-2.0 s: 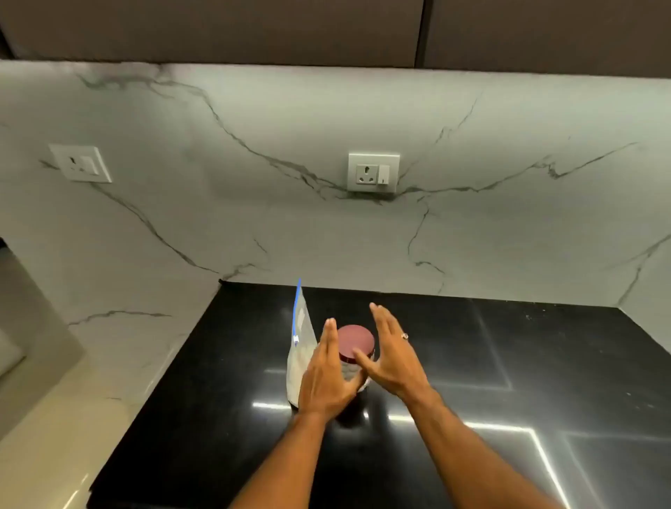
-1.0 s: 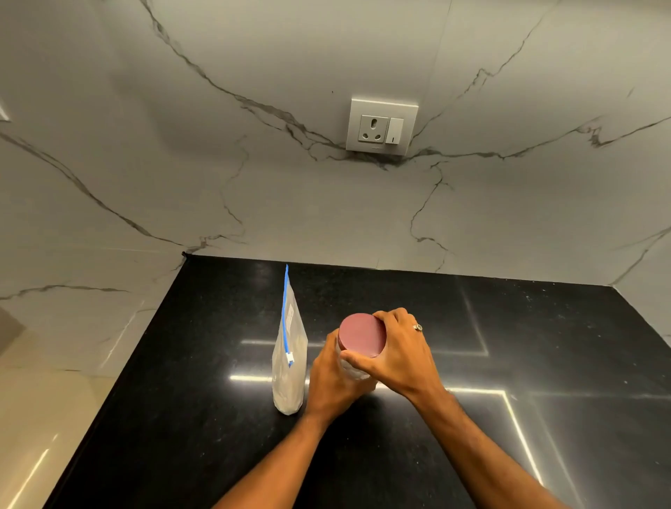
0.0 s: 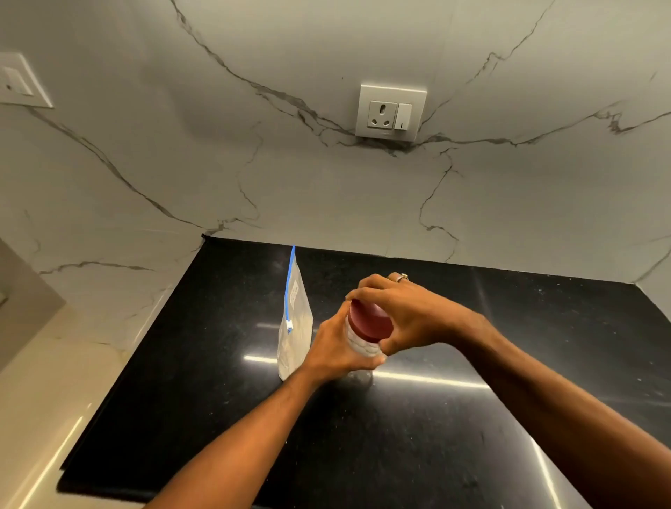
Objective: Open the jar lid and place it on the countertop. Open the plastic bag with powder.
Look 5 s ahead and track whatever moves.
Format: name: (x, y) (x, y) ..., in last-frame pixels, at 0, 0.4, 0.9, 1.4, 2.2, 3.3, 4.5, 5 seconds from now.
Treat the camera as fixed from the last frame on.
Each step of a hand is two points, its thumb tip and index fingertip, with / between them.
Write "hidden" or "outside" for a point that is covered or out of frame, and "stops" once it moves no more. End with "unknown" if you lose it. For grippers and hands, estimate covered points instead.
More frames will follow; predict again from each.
red jar lid: (370, 319) (366, 310) (378, 316) (382, 326) (377, 319) (414, 274) (407, 356) (382, 361)
clear textured jar: (363, 344) (364, 341) (367, 344) (367, 345) (365, 341) (367, 324) (361, 342) (361, 343)
left hand: (388, 357)/(368, 300) (386, 352)/(366, 297) (389, 355)/(372, 298) (388, 358)/(371, 301) (386, 355)/(373, 301) (379, 353)/(365, 303) (379, 373)/(359, 320) (379, 381)/(336, 307)
right hand: (374, 349)/(348, 292) (350, 330)/(362, 281) (364, 340)/(360, 286) (375, 351)/(356, 293) (370, 346)/(355, 288) (396, 294)/(413, 244) (382, 372)/(418, 343) (399, 354)/(425, 325)

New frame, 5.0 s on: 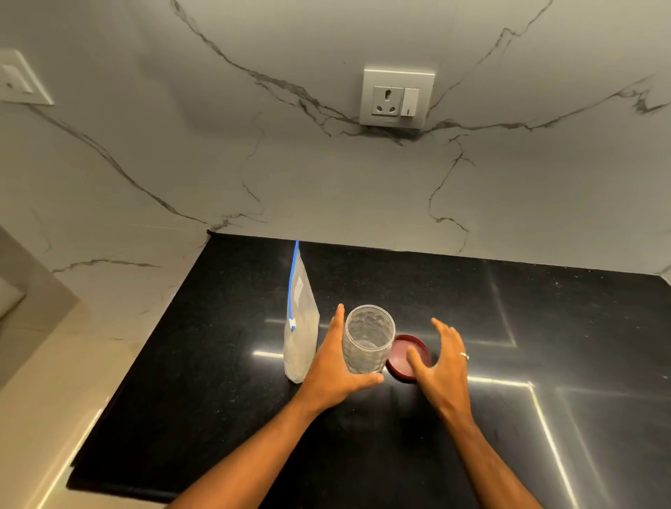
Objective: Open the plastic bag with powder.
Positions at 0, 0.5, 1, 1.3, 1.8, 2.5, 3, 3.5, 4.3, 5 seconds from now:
zip bag of milk powder: (301, 317) (301, 317) (292, 335) (290, 325) (288, 299) (298, 291) (288, 269) (296, 271) (310, 291) (337, 303)
left hand: (387, 379)/(341, 303) (310, 320)/(286, 297) (295, 326)/(280, 313) (280, 300)/(277, 295) (250, 226)/(264, 221) (266, 215)/(271, 209) (245, 201)/(253, 197) (243, 207)/(249, 203) (269, 213)/(275, 207) (299, 211)/(306, 206)
right hand: (408, 351)/(434, 320) (333, 270)/(330, 246) (287, 318)/(275, 304) (286, 294)/(280, 284) (276, 228)/(272, 213) (272, 211)/(277, 207) (326, 227)/(328, 225) (380, 241)/(379, 238) (320, 232)/(308, 245) (331, 250)/(333, 252)

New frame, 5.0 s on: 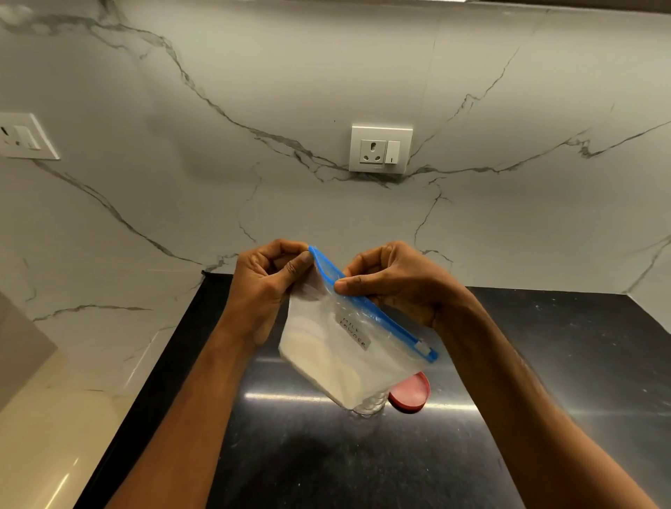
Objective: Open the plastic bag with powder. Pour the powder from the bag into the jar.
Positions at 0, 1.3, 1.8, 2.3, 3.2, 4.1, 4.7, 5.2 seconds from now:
zip bag of milk powder: (346, 336) (427, 286) (472, 267) (445, 276) (445, 311) (428, 306) (418, 302) (417, 301)
left hand: (308, 254)/(314, 249) (457, 229)/(449, 219) (514, 200)/(510, 195) (434, 219)/(435, 215) (380, 285)/(380, 277) (357, 294)/(359, 284) (346, 300)/(349, 288) (346, 303)/(348, 292)
right hand: (339, 288)/(339, 289) (450, 234)/(457, 223) (476, 344)/(462, 308) (509, 303)/(482, 288) (490, 307)/(497, 275) (478, 296)/(481, 264) (464, 285)/(467, 259) (465, 285)/(466, 257)

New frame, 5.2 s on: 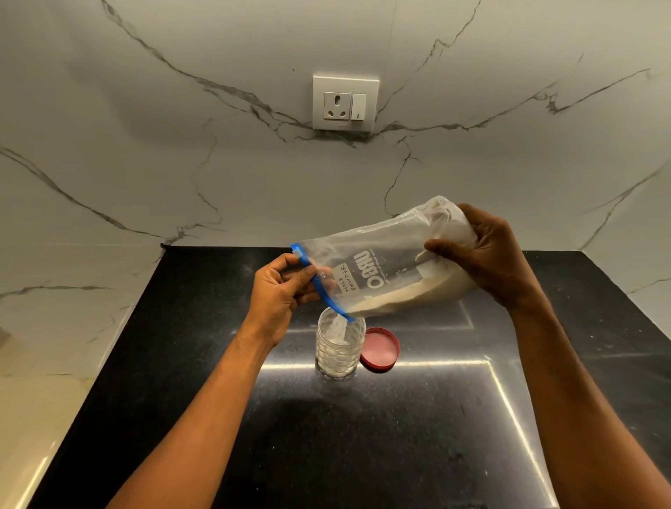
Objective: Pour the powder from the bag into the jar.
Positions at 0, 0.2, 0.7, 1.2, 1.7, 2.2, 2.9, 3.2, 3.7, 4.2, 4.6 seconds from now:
left hand: (311, 268)/(314, 257) (309, 268)/(312, 258) (310, 270)/(313, 258) (310, 269)/(313, 257) (306, 270)/(309, 259) (305, 272)/(308, 260) (302, 274)/(305, 260) (305, 274)/(308, 259) (307, 275)/(310, 262) (306, 278)/(309, 265) (303, 280)/(307, 267)
right hand: (431, 243)/(432, 215) (427, 243)/(428, 215) (427, 243)/(428, 213) (428, 241)/(429, 210) (423, 240)/(424, 209) (420, 242)/(420, 213) (420, 242)/(414, 226) stops

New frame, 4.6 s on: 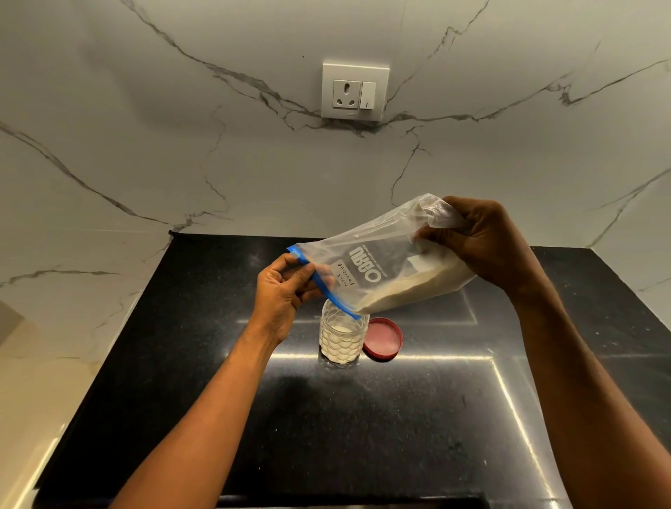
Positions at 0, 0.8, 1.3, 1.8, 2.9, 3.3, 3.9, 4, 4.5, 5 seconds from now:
right hand: (422, 231)/(418, 215) (416, 228)/(412, 210) (414, 227)/(410, 211) (411, 226)/(407, 210) (412, 225)/(407, 209) (413, 226)/(409, 211) (409, 224)/(404, 209) (409, 224)/(404, 208) (408, 224)/(403, 207) (408, 220)/(404, 202)

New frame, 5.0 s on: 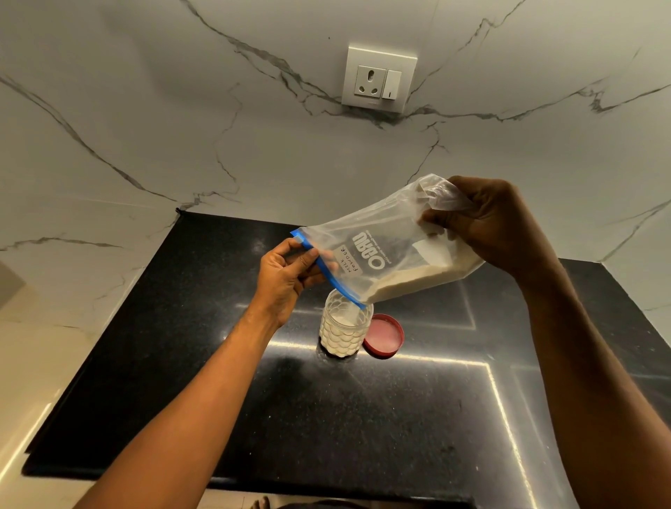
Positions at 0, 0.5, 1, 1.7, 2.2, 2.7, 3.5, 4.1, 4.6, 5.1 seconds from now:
zip bag of milk powder: (388, 244) (390, 242) (387, 242) (387, 240) (387, 240) (383, 239) (382, 239) (380, 240) (378, 238) (376, 233)
right hand: (425, 216)/(423, 197) (425, 214)/(425, 197) (422, 212)/(420, 196) (422, 211)/(420, 193) (421, 208)/(423, 197) (417, 211)/(415, 194) (415, 210)/(416, 199) (412, 208)/(408, 192) (407, 205)/(401, 189) (401, 196)/(402, 185)

